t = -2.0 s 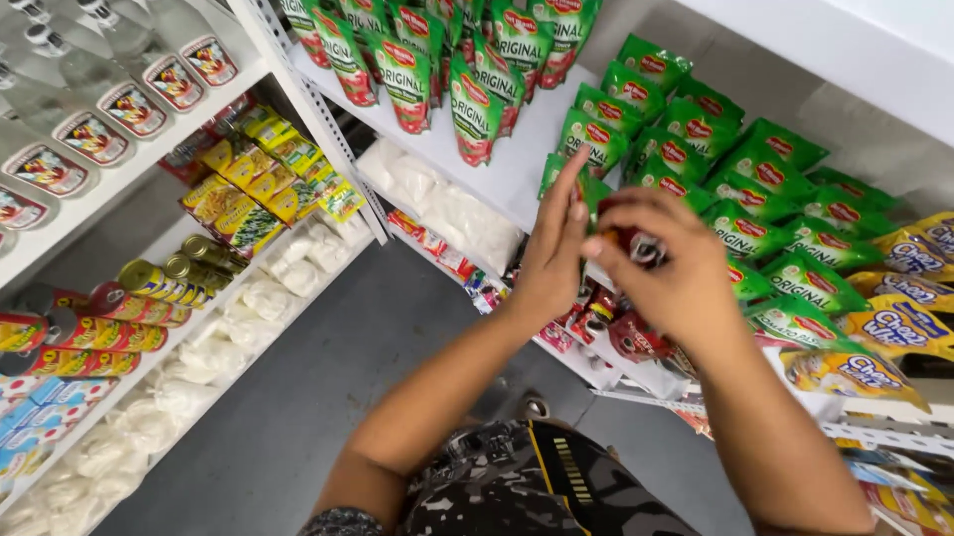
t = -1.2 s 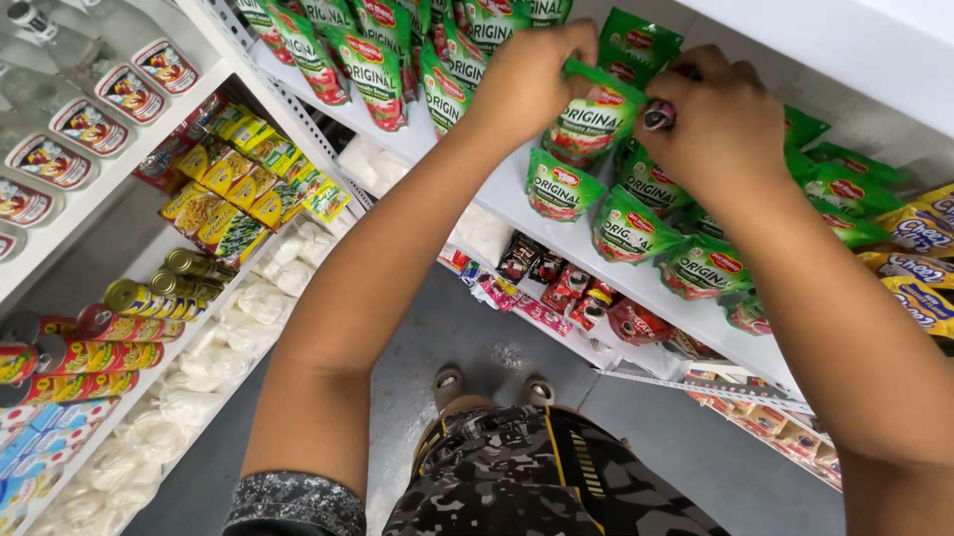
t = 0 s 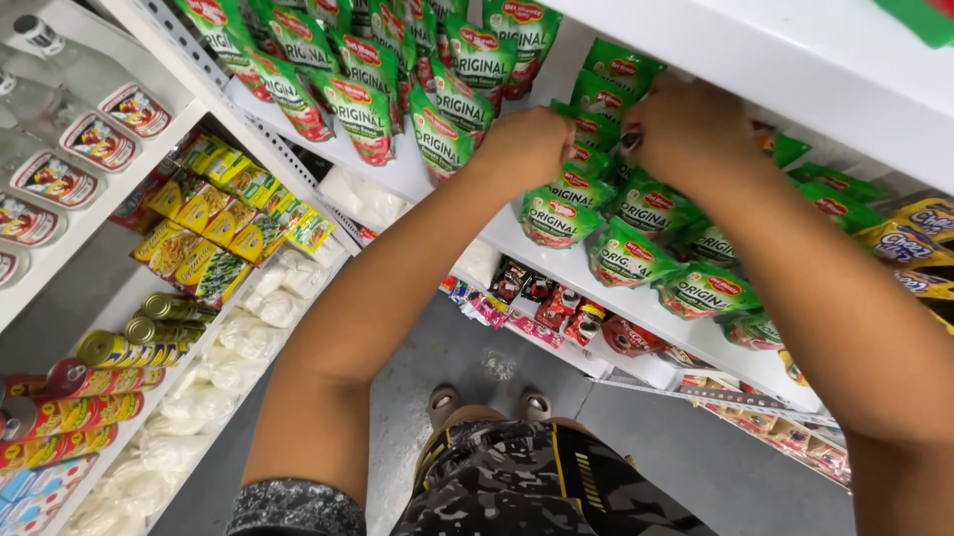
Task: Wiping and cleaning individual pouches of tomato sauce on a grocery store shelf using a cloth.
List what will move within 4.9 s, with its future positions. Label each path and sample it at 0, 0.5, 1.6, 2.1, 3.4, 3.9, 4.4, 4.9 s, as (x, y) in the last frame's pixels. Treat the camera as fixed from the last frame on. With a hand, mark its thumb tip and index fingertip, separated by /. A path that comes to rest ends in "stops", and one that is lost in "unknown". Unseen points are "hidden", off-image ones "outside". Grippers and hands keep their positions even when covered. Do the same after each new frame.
dark red cloth: (634, 140) (708, 144) (453, 130) (499, 174) (360, 279) (350, 256) (340, 215) (283, 286)
green tomato sauce pouch: (438, 141) (438, 141) (413, 153) (428, 173) (400, 218) (415, 237) (395, 259) (362, 232)
left hand: (553, 157)/(560, 158) (547, 123)/(553, 114) (400, 105)/(413, 90) (427, 137)/(439, 114) (332, 207)/(402, 205) (379, 232)/(410, 233) (372, 224)/(406, 236) (330, 214)/(367, 219)
right hand: (635, 148)/(629, 129) (621, 145)/(630, 138) (443, 148)/(454, 126) (486, 178)/(482, 155) (331, 302)/(326, 262) (331, 251)/(320, 232) (325, 199)/(316, 183) (270, 280)/(255, 267)

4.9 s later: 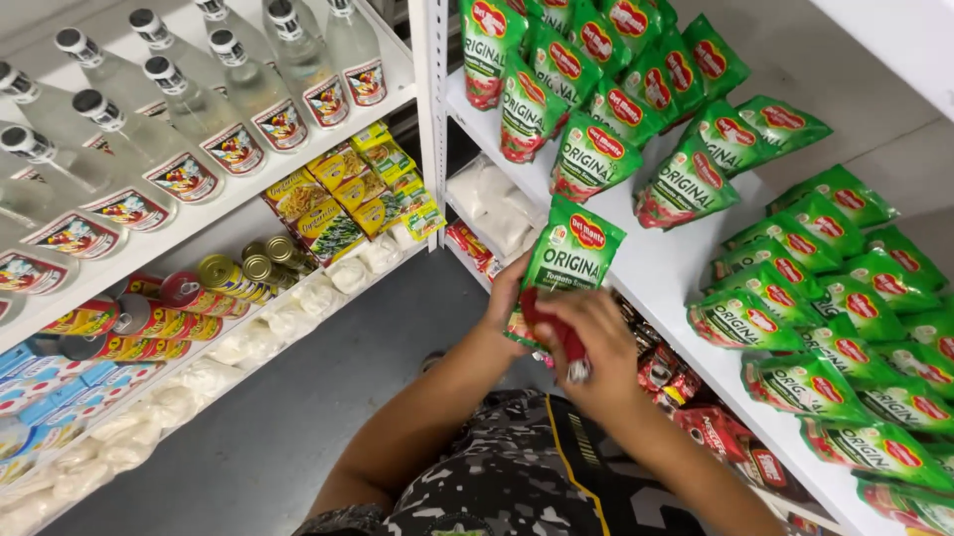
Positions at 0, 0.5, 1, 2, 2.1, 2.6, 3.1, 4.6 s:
dark red cloth: (555, 331) (622, 265) (580, 322) (593, 364) (573, 356) (575, 374) (589, 397) (579, 382)
green tomato sauce pouch: (563, 271) (564, 296) (575, 291) (527, 264) (529, 262) (506, 248) (514, 250) (526, 248)
left hand: (538, 243)/(567, 257) (551, 261)/(575, 278) (544, 252)/(561, 279) (501, 243)/(526, 229) (502, 253)/(521, 244) (483, 268)/(500, 241) (507, 302)/(517, 213) (534, 294)/(526, 255)
right hand: (538, 319)/(534, 304) (612, 249)/(614, 233) (565, 309)/(565, 292) (571, 385)/(593, 335) (555, 371)/(572, 325) (580, 359)/(578, 325) (595, 367)/(585, 347) (582, 361)/(588, 344)

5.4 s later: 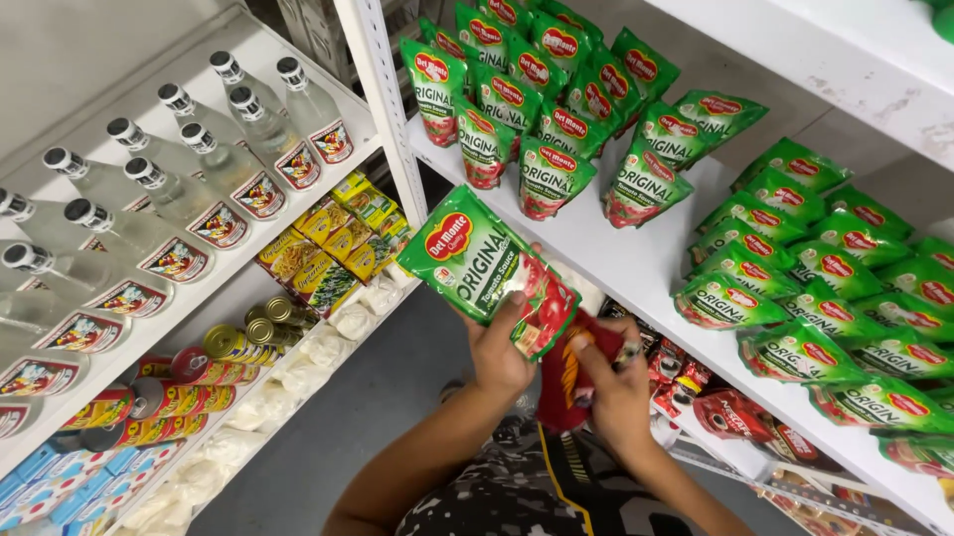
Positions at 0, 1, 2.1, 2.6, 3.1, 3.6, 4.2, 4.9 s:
dark red cloth: (574, 372) (568, 364) (587, 341) (600, 326) (639, 304) (684, 306) (635, 303) (633, 281)
green tomato sauce pouch: (492, 272) (505, 277) (533, 269) (583, 319) (582, 331) (581, 321) (602, 279) (583, 313)
left hand: (519, 305)/(482, 261) (512, 283)/(499, 272) (528, 275)/(525, 245) (536, 304)/(579, 282) (544, 311)/(568, 286) (534, 288)/(581, 288) (603, 299)/(607, 239) (549, 265)/(595, 272)
right hand: (582, 346)/(591, 333) (557, 358)/(570, 335) (576, 349)/(576, 322) (588, 333)/(589, 304) (628, 300)/(629, 273) (682, 303)/(708, 276) (600, 312)/(654, 274) (615, 274)/(629, 248)

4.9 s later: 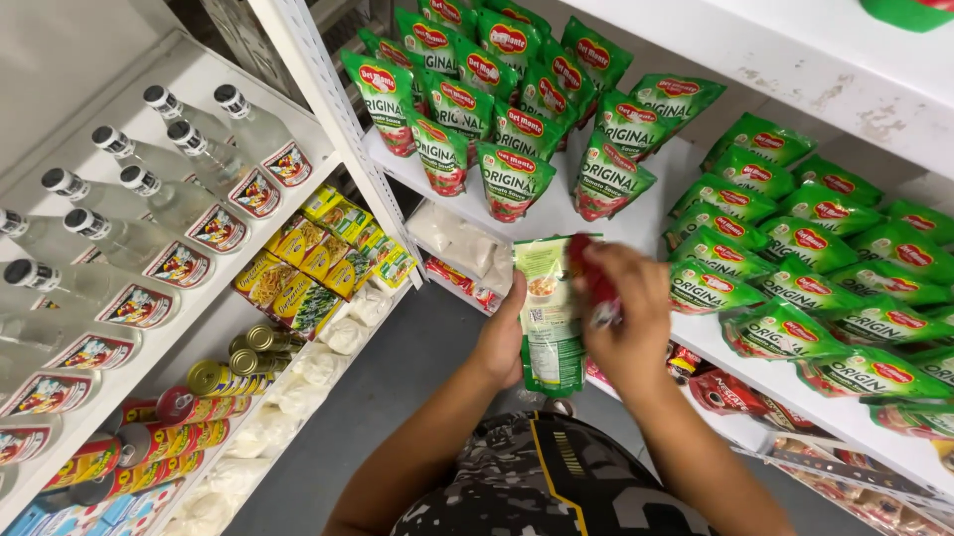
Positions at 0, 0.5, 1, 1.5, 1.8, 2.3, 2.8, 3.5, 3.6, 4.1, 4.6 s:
dark red cloth: (592, 283) (544, 344) (553, 340) (597, 343) (573, 339) (585, 353) (581, 324) (577, 263) (546, 296) (568, 326) (563, 345)
green tomato sauce pouch: (552, 316) (504, 271) (531, 292) (487, 281) (481, 260) (488, 254) (500, 266) (541, 319) (536, 305) (556, 306) (549, 305)
left hand: (511, 271)/(560, 271) (448, 253)/(511, 230) (515, 284)/(533, 283) (455, 267)/(477, 241) (455, 252)/(474, 213) (469, 247)/(495, 205) (491, 264)/(522, 233) (501, 277)/(552, 288) (505, 268)/(547, 277) (520, 279)/(563, 298) (509, 270)/(576, 278)
right hand: (574, 277)/(583, 249) (545, 371)/(530, 328) (532, 350)/(541, 312) (583, 352)/(603, 311) (553, 355)/(575, 315) (578, 320)/(575, 307) (557, 325)/(578, 293) (568, 267)/(571, 237) (549, 309)/(537, 270) (553, 343)/(540, 323) (552, 367)/(545, 344)

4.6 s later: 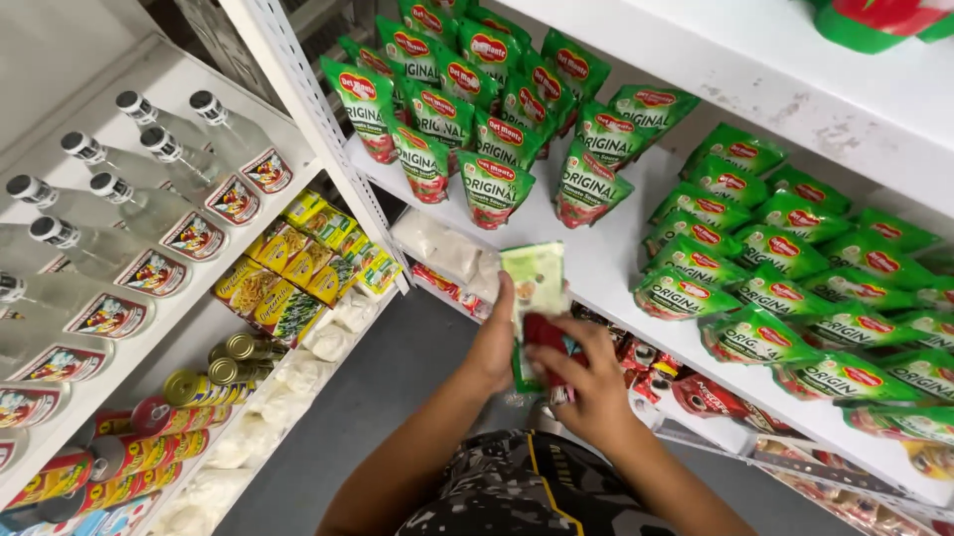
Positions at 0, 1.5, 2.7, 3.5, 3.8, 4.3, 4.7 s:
dark red cloth: (549, 350) (658, 302) (553, 367) (545, 367) (572, 341) (599, 301) (605, 315)
green tomato sauce pouch: (535, 310) (520, 300) (554, 281) (542, 280) (545, 282) (536, 282) (553, 277)
left hand: (495, 275)/(561, 282) (470, 308)/(514, 291) (491, 288)/(531, 243) (491, 291)/(529, 265) (518, 309)/(547, 293) (509, 313)/(529, 280) (535, 294)/(533, 245)
right hand: (539, 371)/(531, 349) (649, 293)/(674, 262) (532, 381)/(535, 349) (528, 381)/(517, 350) (553, 338)/(566, 317) (596, 263)/(598, 245) (576, 278)/(595, 255)

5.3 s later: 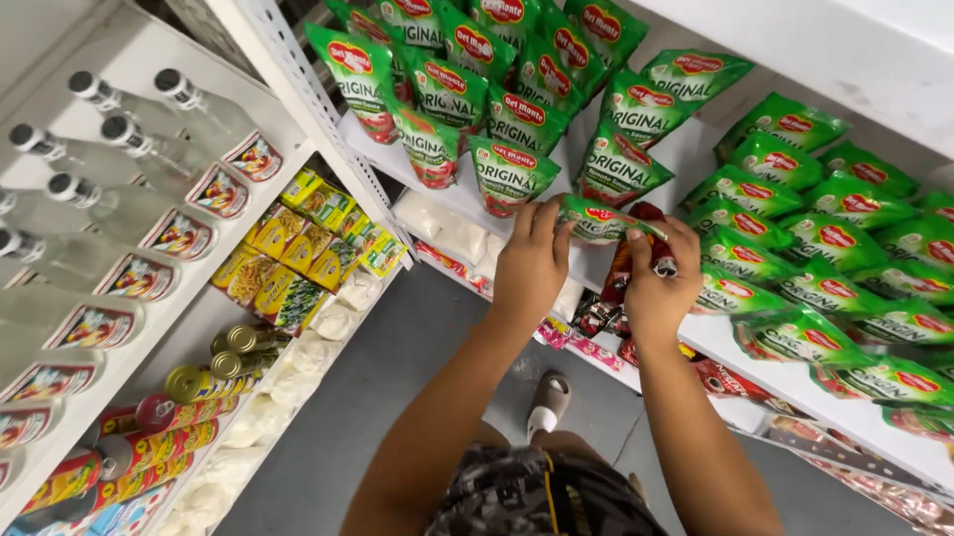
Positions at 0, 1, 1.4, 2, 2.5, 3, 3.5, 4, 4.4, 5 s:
dark red cloth: (638, 256) (731, 171) (751, 144) (916, 300) (739, 382) (656, 323) (613, 295) (558, 337) (581, 308) (549, 350)
green tomato sauce pouch: (617, 168) (617, 168) (671, 159) (777, 290) (665, 396) (559, 337) (514, 333) (516, 334) (536, 333) (544, 289)
left hand: (576, 223)/(563, 198) (604, 239)/(570, 196) (611, 262)/(577, 212) (766, 250)/(781, 214) (610, 373)/(632, 356) (514, 348)/(544, 288) (475, 319)/(530, 290) (498, 304)/(536, 293) (498, 309)/(527, 287) (499, 267)/(520, 284)
right hand: (631, 232)/(646, 226) (685, 189)/(713, 145) (729, 146)/(731, 137) (865, 270)/(875, 244) (724, 388)/(703, 382) (620, 295)/(613, 290) (592, 284)/(612, 237) (535, 347)/(541, 306) (560, 305)/(573, 268) (526, 336)/(526, 309)

